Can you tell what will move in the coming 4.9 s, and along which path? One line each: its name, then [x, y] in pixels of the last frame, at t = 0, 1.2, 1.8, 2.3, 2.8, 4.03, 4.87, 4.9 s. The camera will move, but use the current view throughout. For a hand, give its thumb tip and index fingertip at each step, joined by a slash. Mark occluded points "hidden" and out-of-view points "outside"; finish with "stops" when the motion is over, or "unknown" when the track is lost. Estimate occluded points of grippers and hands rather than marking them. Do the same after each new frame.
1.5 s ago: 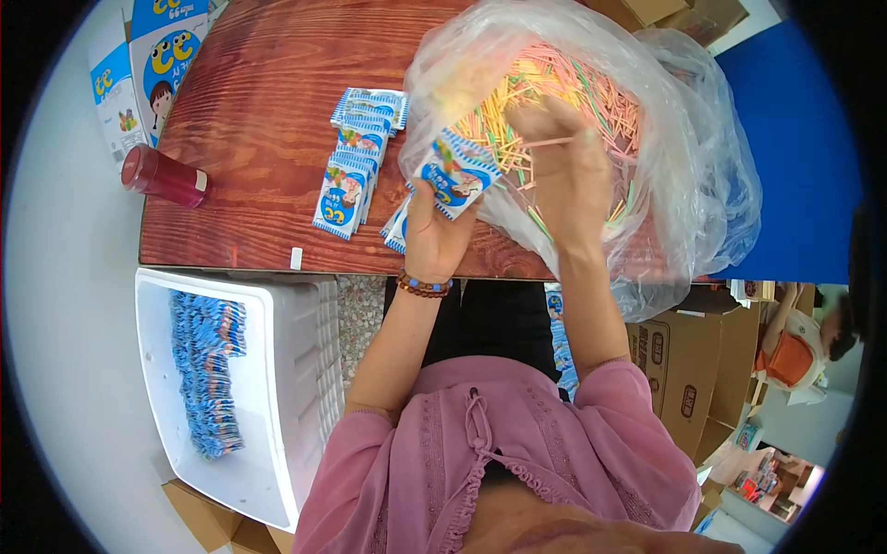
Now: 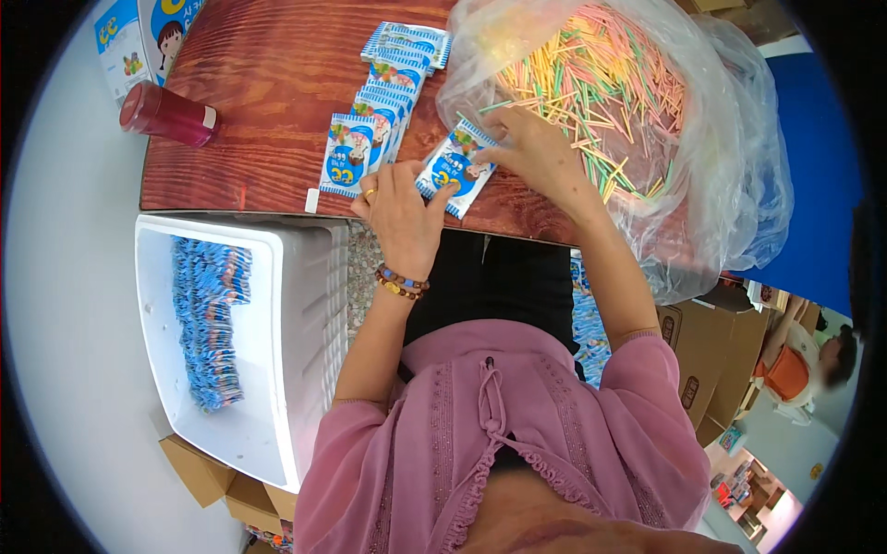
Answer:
small stack of empty blue and white packets: [456, 168] [486, 160] [493, 163] [496, 159] stops
left hand: [448, 189]/[420, 171] [459, 165]/[468, 160] [463, 167]/[475, 159] [454, 166]/[469, 157] stops
right hand: [485, 148]/[497, 124] [512, 173]/[509, 173] [549, 213]/[545, 203] [624, 157]/[625, 148] [591, 180]/[614, 163] [591, 134]/[599, 114] [601, 126]/[602, 119] [607, 124]/[605, 118]

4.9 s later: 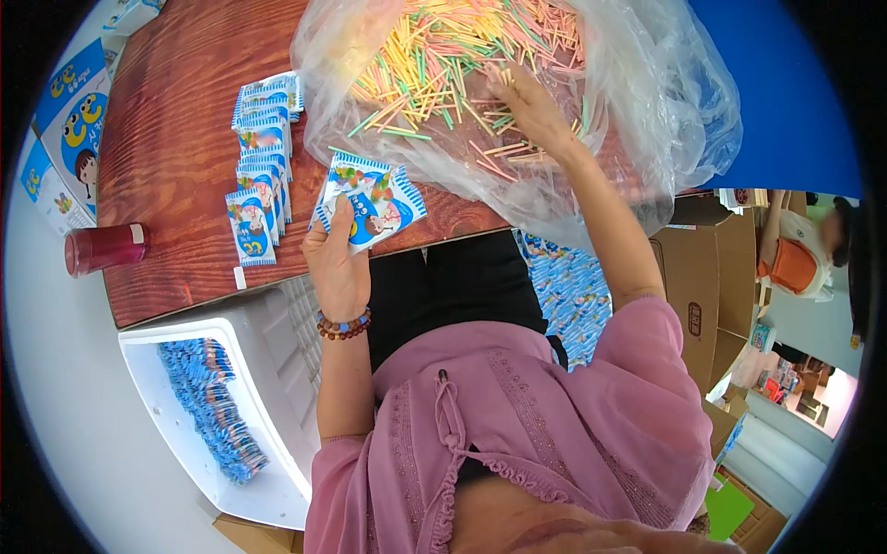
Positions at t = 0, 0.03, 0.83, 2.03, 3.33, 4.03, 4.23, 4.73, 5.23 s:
blue and white candy packet: [384, 211] [382, 209] [378, 210] [375, 175] [326, 169] [257, 219] [257, 211] [262, 191] [256, 235]
small stack of empty blue and white packets: [352, 187] [350, 187] [346, 191] [335, 200] [366, 198] stops
bunch of overlapping blue and white candy packets: [263, 172] [263, 172] [263, 172] [263, 172] [263, 172] [263, 172] [263, 172] [266, 152] [255, 214]
handful of colorful candy sticks: [499, 76] [506, 74] [492, 87] [430, 120] hidden hidden hidden hidden hidden
left hand: [341, 205]/[349, 190] [340, 205]/[348, 190] [336, 207]/[346, 189] [341, 176]/[361, 158] [289, 191]/[314, 155] [258, 244]/[208, 244] [296, 215]/[212, 218] [298, 197]/[225, 194] [304, 216]/[214, 232]
right hand: [487, 93]/[487, 84] [490, 88]/[489, 82] [478, 90]/[481, 86] [450, 101]/[429, 85] [355, 160]/[336, 114] [265, 197]/[272, 202] [263, 199]/[272, 198] [253, 109]/[269, 88] [247, 194]/[241, 174]

